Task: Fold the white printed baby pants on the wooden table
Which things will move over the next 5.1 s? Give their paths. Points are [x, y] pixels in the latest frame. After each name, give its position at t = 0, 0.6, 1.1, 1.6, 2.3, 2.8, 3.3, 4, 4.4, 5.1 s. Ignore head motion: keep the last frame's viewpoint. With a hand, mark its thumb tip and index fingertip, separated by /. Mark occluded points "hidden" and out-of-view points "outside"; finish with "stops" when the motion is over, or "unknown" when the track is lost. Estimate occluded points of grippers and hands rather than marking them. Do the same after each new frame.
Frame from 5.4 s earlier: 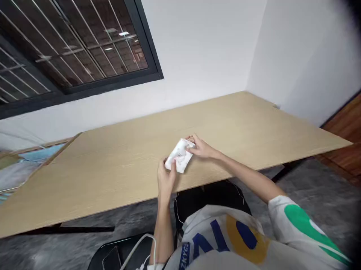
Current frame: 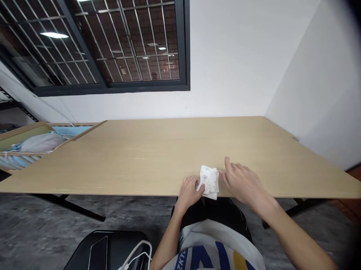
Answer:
white printed baby pants: [209, 182] [277, 215] [294, 232] [251, 199] [208, 163] [201, 160] [201, 161] [199, 160] [191, 164] [188, 166]
left hand: [202, 185]/[199, 187] [269, 230]/[259, 216] [302, 238]/[297, 226] [221, 168]/[226, 168] [184, 137]/[183, 137] [193, 140]/[191, 136] [227, 178]/[220, 176] [219, 183]/[218, 190] [185, 185]/[184, 194] [188, 193]/[185, 185]
right hand: [223, 171]/[224, 159] [277, 205]/[275, 205] [299, 208]/[304, 208] [286, 199]/[281, 191] [224, 138]/[223, 137] [213, 139]/[211, 138] [213, 143]/[210, 143] [211, 139]/[212, 136] [196, 134]/[197, 130] [183, 137]/[182, 137]

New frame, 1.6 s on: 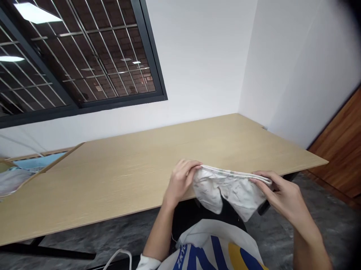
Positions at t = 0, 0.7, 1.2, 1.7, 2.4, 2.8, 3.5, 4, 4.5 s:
white printed baby pants: [228, 188] [192, 165] [189, 164] [188, 165] [186, 164] [178, 169] [176, 172] [175, 168] [176, 168]
left hand: [199, 167]/[203, 166] [166, 145]/[165, 145] [177, 145]/[175, 143] [212, 175]/[207, 175] [205, 182]/[206, 188] [173, 191]/[174, 200] [179, 198]/[175, 191] [179, 199]/[181, 198] [179, 202]/[182, 202]
right hand: [255, 181]/[251, 175] [202, 139]/[201, 139] [196, 142]/[195, 141] [198, 145]/[195, 146] [195, 141]/[195, 139] [180, 139]/[181, 136] [167, 145]/[166, 145] [163, 192]/[161, 193] [168, 199]/[161, 196]

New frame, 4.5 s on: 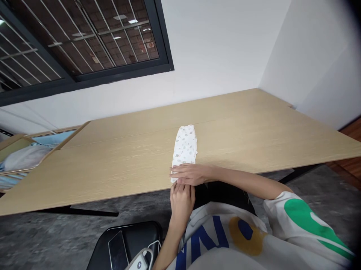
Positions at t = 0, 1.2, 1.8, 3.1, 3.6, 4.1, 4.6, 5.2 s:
left hand: [189, 185]/[191, 185] [191, 185]/[193, 178] [202, 185]/[204, 177] [185, 183]/[183, 177] [197, 168]/[192, 158] [199, 168]/[190, 163] [198, 169]/[191, 159] [197, 172]/[190, 162]
right hand: [178, 183]/[170, 178] [181, 144]/[178, 137] [184, 140]/[180, 132] [191, 151]/[187, 150] [186, 134]/[184, 134] [175, 169]/[167, 164] [179, 150]/[174, 142] [189, 152]/[188, 150]

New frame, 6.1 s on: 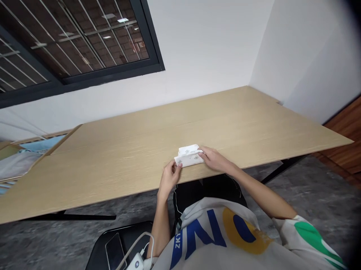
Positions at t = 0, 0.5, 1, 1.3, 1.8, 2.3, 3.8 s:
white printed baby pants: [189, 156] [187, 153] [188, 152] [188, 154] [190, 152] [187, 144] [188, 147]
left hand: [181, 164]/[181, 167] [179, 156]/[176, 150] [191, 159]/[184, 149] [196, 163]/[183, 150] [192, 162]/[183, 149] [181, 153]/[176, 147] [183, 154]/[182, 153]
right hand: [200, 153]/[196, 154] [196, 145]/[195, 140] [190, 156]/[187, 146] [193, 159]/[190, 147] [199, 155]/[191, 146] [192, 136]/[193, 130] [189, 144]/[186, 135]

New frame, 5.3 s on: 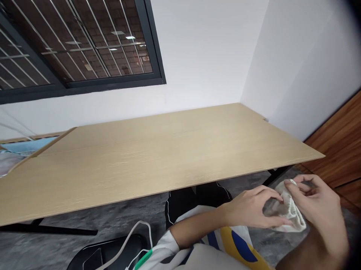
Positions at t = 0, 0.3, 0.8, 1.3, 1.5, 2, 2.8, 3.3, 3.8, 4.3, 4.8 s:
white printed baby pants: [288, 208] [271, 196] [253, 180] [216, 169] [205, 161] [195, 155] [192, 158] [191, 154] [190, 154] [190, 153] [178, 159]
left hand: [292, 229]/[289, 203] [270, 201]/[272, 189] [253, 177]/[254, 175] [194, 145]/[195, 142] [178, 133]/[176, 132] [169, 133]/[169, 134] [178, 142]/[178, 140] [182, 139]/[181, 137] [230, 175]/[222, 175] [218, 168]/[218, 171] [174, 175]/[177, 182]

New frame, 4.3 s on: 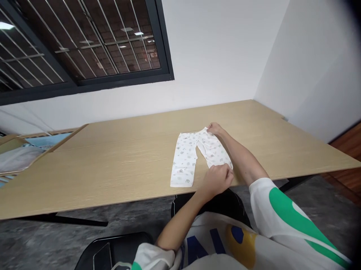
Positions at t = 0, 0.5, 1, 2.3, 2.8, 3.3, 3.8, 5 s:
white printed baby pants: [199, 154] [185, 160] [185, 160] [185, 160] [186, 161] [185, 161] [189, 172] [189, 159]
left hand: [230, 172]/[230, 176] [182, 178]/[185, 186] [173, 185]/[174, 192] [191, 194]/[187, 183] [190, 194]/[188, 182] [175, 200]/[186, 185] [175, 205]/[177, 198] [196, 184]/[189, 179]
right hand: [208, 132]/[208, 130] [188, 128]/[187, 127] [176, 135]/[175, 134] [180, 145]/[177, 139] [183, 140]/[180, 133] [192, 196]/[189, 185] [198, 199]/[195, 198] [174, 182]/[167, 173]

